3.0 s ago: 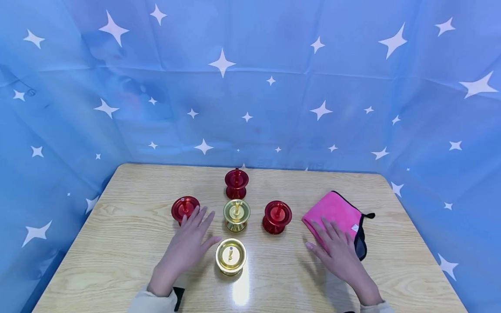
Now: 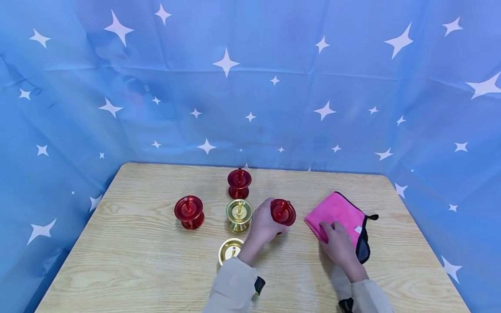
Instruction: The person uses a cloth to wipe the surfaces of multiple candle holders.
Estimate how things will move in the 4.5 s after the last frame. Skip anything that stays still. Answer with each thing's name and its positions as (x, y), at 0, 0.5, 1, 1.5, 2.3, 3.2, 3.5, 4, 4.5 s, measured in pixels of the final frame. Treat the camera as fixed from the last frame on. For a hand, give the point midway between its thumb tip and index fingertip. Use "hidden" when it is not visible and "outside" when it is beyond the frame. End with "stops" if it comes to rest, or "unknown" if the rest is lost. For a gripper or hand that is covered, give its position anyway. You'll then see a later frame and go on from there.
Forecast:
pink cloth with black trim: (340, 223) (340, 225) (324, 232) (310, 234) (300, 232) stops
left hand: (289, 215) (289, 215) (294, 216) (298, 216) (296, 217) (299, 221) (302, 221) (302, 217) (298, 217)
right hand: (327, 233) (332, 230) (331, 217) (317, 215) (307, 217) (308, 225) (307, 225) (306, 222) (307, 219)

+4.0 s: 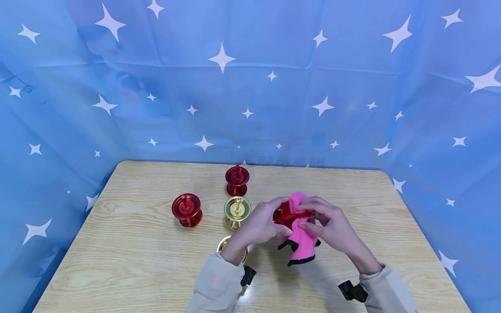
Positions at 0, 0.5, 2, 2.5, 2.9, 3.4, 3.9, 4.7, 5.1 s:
left hand: (299, 215) (296, 214) (294, 213) (298, 214) (298, 212) (297, 213) (292, 205) stops
right hand: (304, 219) (305, 216) (317, 212) (308, 215) (304, 214) (307, 219) (323, 204) (306, 217) (307, 217)

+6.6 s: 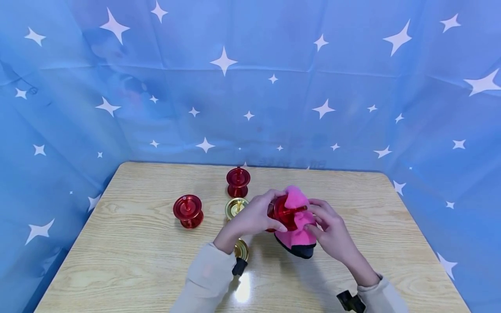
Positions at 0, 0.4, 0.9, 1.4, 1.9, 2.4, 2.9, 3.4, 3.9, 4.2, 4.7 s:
red candle holder: (283, 213) (282, 209) (283, 213) (285, 209) (284, 204) (284, 211) (282, 203) (283, 205) (285, 205) (285, 208) (280, 201)
left hand: (294, 211) (292, 206) (292, 210) (296, 206) (293, 204) (294, 207) (293, 203) (293, 199) (296, 204) (294, 208) (289, 199)

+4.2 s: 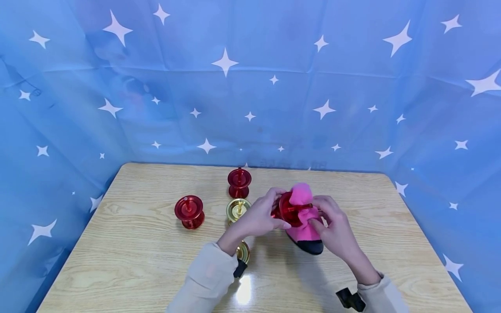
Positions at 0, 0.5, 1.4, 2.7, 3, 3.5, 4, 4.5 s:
pink cloth with black trim: (304, 221) (299, 228) (296, 229) (303, 229) (301, 230) (302, 228) (296, 233) (301, 231)
left hand: (295, 208) (290, 200) (292, 197) (292, 205) (293, 205) (292, 205) (294, 207) (291, 209)
right hand: (313, 214) (311, 214) (310, 214) (311, 216) (315, 216) (312, 217) (315, 220) (313, 224)

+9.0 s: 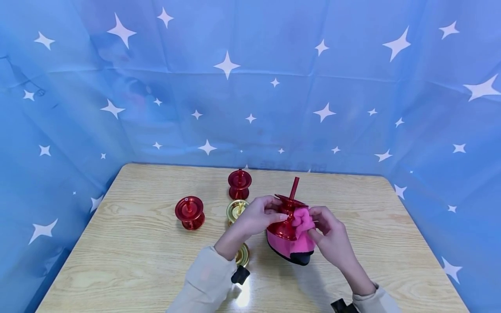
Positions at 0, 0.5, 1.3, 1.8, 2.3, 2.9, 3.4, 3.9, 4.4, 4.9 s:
pink cloth with black trim: (297, 237) (299, 238) (302, 237) (308, 233) (324, 233) (323, 236) stops
left hand: (293, 211) (291, 210) (293, 204) (293, 205) (293, 212) (285, 215) (281, 208) (268, 180) (244, 188) (233, 222)
right hand: (313, 222) (308, 225) (315, 224) (325, 222) (350, 220) (347, 222) stops

